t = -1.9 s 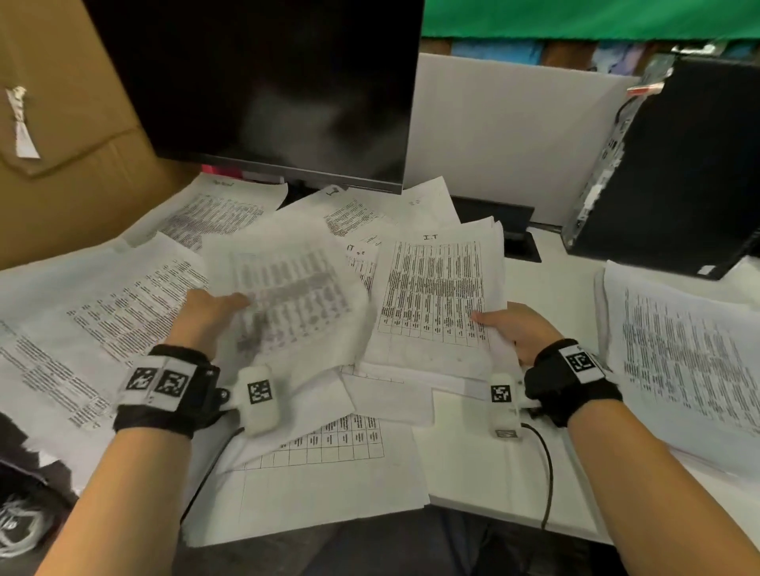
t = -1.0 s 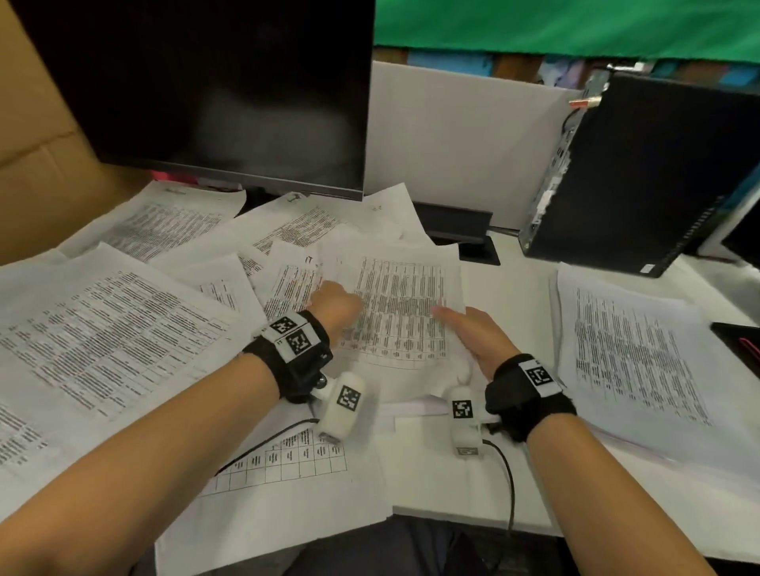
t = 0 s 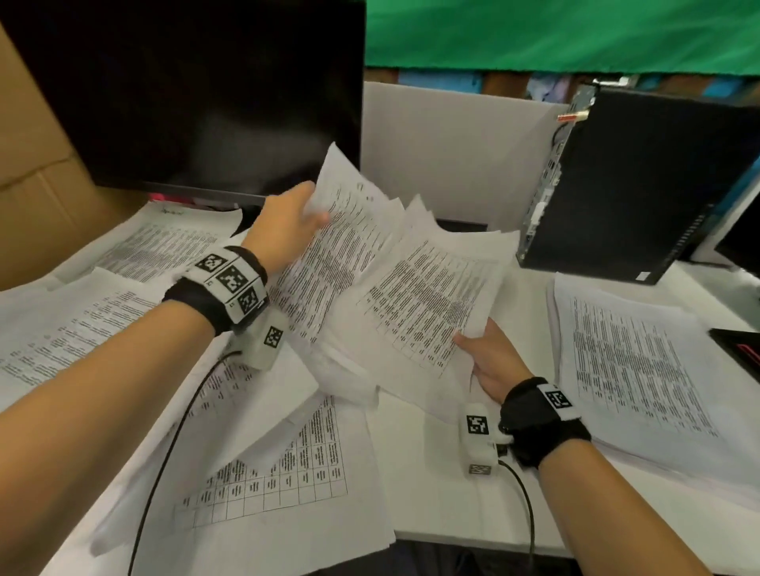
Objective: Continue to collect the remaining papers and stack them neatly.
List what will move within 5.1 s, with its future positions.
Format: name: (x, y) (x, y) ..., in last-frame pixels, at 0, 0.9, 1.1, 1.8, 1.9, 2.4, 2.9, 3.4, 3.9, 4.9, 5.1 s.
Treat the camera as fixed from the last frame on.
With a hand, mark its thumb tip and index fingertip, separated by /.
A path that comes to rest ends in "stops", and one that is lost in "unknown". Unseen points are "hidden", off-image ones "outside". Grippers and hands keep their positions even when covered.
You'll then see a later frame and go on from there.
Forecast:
stack of printed papers marked IT: (422, 303) (392, 340) (390, 382) (426, 262) (454, 193) (529, 189) (490, 220) (473, 236) (613, 275) (646, 367) (646, 367)
few printed sheets: (336, 243) (402, 181) (416, 239) hidden hidden hidden hidden hidden hidden hidden hidden
bundle of printed papers: hidden hidden hidden hidden hidden hidden (323, 292) (323, 292) (370, 305) (454, 168) (304, 192)
left hand: (328, 215)/(323, 214) (329, 184)/(327, 181) (348, 231)/(352, 225) (360, 228)/(348, 207) (374, 165)/(355, 134) (450, 96)/(442, 75) (443, 243)/(429, 235) (438, 312)/(435, 298) (387, 283)/(372, 273) (366, 172)/(366, 164) (282, 253)/(278, 242)
right hand: (452, 336)/(452, 314) (443, 344)/(433, 329) (442, 340)/(434, 332) (478, 292)/(479, 257) (508, 251)/(516, 211) (566, 128)/(576, 97) (503, 258)/(504, 247) (474, 334)/(470, 311) (667, 328)/(670, 340) (481, 290)/(464, 310) (448, 296)/(439, 321)

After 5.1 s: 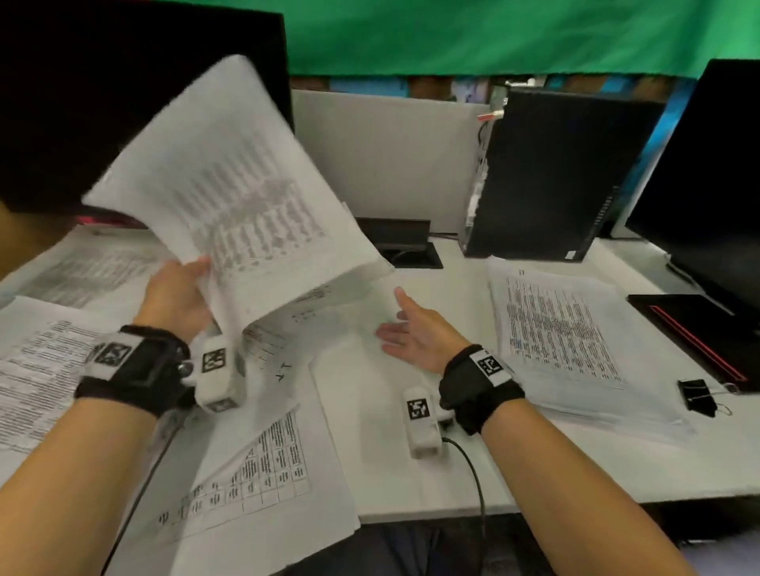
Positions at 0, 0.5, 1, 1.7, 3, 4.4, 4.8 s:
bundle of printed papers: (237, 202) (172, 260) (205, 264) (245, 295) (279, 323) (290, 319) (289, 296)
creased printed sheets: hidden (296, 268) (349, 278) (418, 185) (492, 170) hidden hidden
printed paper sheet: hidden hidden (352, 347) (352, 347) (352, 347) (403, 298) (406, 291)
left hand: (223, 264)/(217, 254) (192, 302)/(206, 296) (208, 310)/(222, 302) (217, 322)/(228, 311) (221, 318)/(237, 316) (239, 321)/(259, 319) (235, 315)/(243, 311)
right hand: (393, 291)/(390, 316) (307, 323)/(319, 316) (384, 279)/(394, 279) (419, 183)/(415, 174) (523, 160)/(526, 147) (396, 280)/(430, 267) (400, 325)/(401, 319)

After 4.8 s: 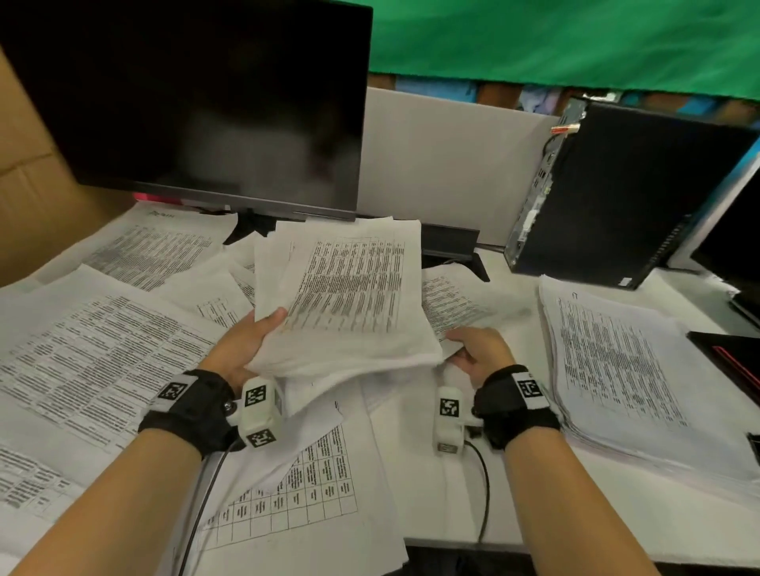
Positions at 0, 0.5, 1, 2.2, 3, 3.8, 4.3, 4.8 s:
bundle of printed papers: (347, 297) (353, 311) (346, 321) (346, 325) (358, 306) (521, 210) (494, 250) (490, 244)
printed paper sheet: (461, 303) (578, 178) hidden hidden hidden hidden hidden hidden
left hand: (288, 309)/(294, 305) (294, 323)/(296, 320) (284, 302)/(309, 315) (302, 348)/(312, 344) (326, 328)/(321, 314) (496, 141)/(506, 115) (455, 240)/(466, 231) (435, 262)/(423, 263)
right hand: (448, 337)/(449, 331) (583, 236)/(587, 221) (388, 314)/(390, 311) (530, 261)/(530, 261) (403, 324)/(408, 314) (560, 181)/(569, 147) (530, 246)/(536, 222) (506, 295)/(514, 283)

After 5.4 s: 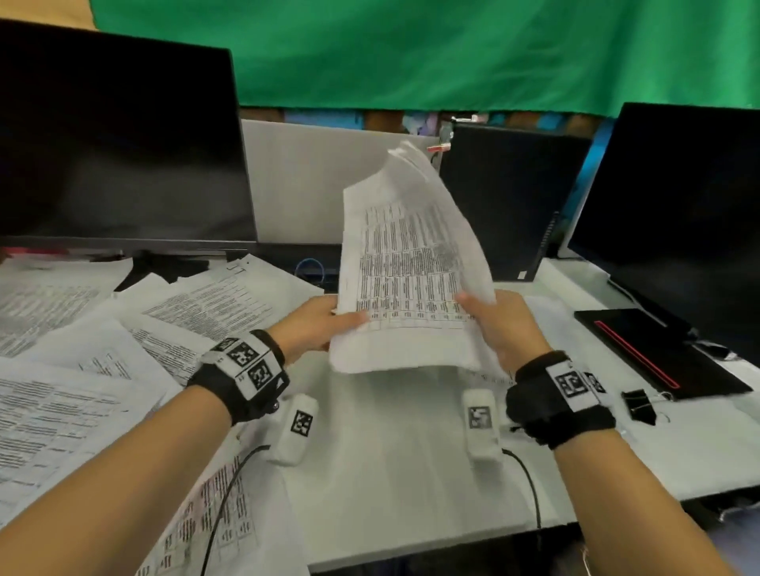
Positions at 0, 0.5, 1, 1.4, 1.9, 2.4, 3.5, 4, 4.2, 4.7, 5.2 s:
bundle of printed papers: (410, 267) (520, 344) stops
sheaf of printed papers: hidden hidden hidden (34, 411) (151, 393) (166, 395) (211, 394) (229, 411) (227, 410) (232, 406) (244, 392)
left hand: (366, 314)/(368, 311) (298, 354)/(272, 315) (295, 337)/(271, 325) (308, 345)/(312, 334) (140, 295)/(126, 303) (26, 384)/outside (143, 406)/(142, 403) (25, 390)/outside (23, 382)/outside (45, 395)/(21, 388) (172, 351)/(172, 341)
right hand: (455, 292)/(456, 301) (559, 370)/(589, 366) (415, 335)/(419, 326) (327, 315)/(313, 343) (356, 344)/(363, 341) (304, 334)/(308, 333) (286, 339)/(281, 351) (276, 380)/(275, 364) (268, 389)/(265, 365) (281, 384)/(276, 369) (277, 365)/(276, 342)

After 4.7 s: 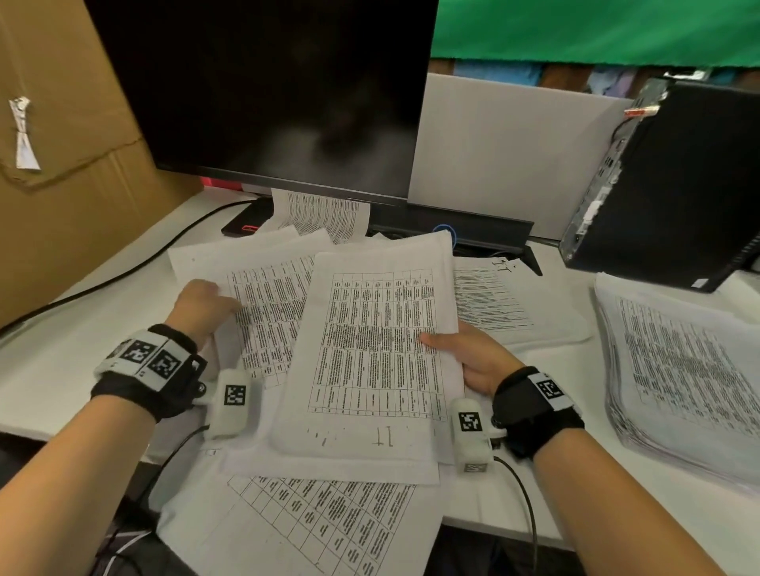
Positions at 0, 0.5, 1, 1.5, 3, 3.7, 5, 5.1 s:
sheaf of printed papers: (374, 350) (390, 340) (462, 150) (438, 287) (455, 217) (488, 288) (419, 342) (418, 337)
long sheet with printed table: (321, 517) (321, 517) (321, 517) (321, 517) (321, 517) (359, 443) hidden hidden
left hand: (237, 303)/(220, 294) (336, 289)/(332, 279) (338, 75)/(311, 56) (402, 70)/(409, 71) (425, 270)/(404, 257) (348, 337)/(352, 279) (372, 277)/(348, 259) (364, 275)/(357, 268)
right hand: (420, 341)/(413, 326) (425, 323)/(422, 301) (536, 117)/(542, 95) (508, 120)/(511, 105) (451, 278)/(458, 255) (507, 315)/(504, 307) (457, 350)/(444, 330) (462, 349)/(453, 329)

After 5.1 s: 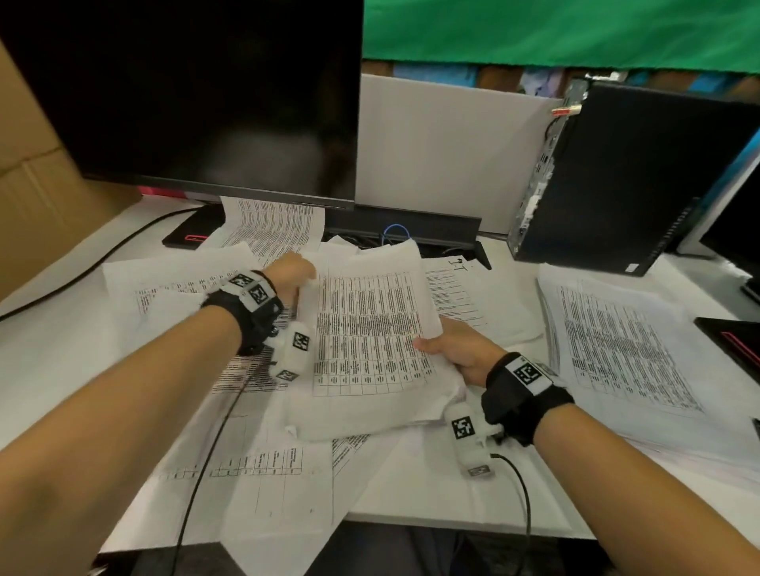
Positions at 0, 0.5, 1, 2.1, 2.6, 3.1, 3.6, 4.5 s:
sheaf of printed papers: (370, 338) (386, 310) (383, 316) (374, 313) (373, 310) (370, 334) (375, 322) (375, 317)
printed sheet marked IT: hidden (282, 349) (317, 137) hidden hidden hidden hidden hidden
printed paper sheet: hidden hidden (199, 351) (192, 339) (227, 228) (298, 142) (370, 310) hidden
printed sheet with handwritten heading: (267, 229) (267, 229) (267, 229) (267, 229) (267, 229) (267, 229) (267, 229) (281, 210)
left hand: (314, 280)/(308, 273) (294, 312)/(293, 293) (274, 78)/(254, 86) (74, 282)/(31, 311) (187, 200)/(187, 178) (237, 114)/(224, 107) (341, 293)/(309, 275) (297, 223)/(289, 215)
right hand: (414, 347)/(405, 328) (431, 321)/(428, 308) (435, 330)/(425, 316) (410, 323)/(413, 314) (411, 322)/(410, 307) (420, 321)/(413, 316) (412, 290)/(414, 307) (416, 316)/(414, 314)

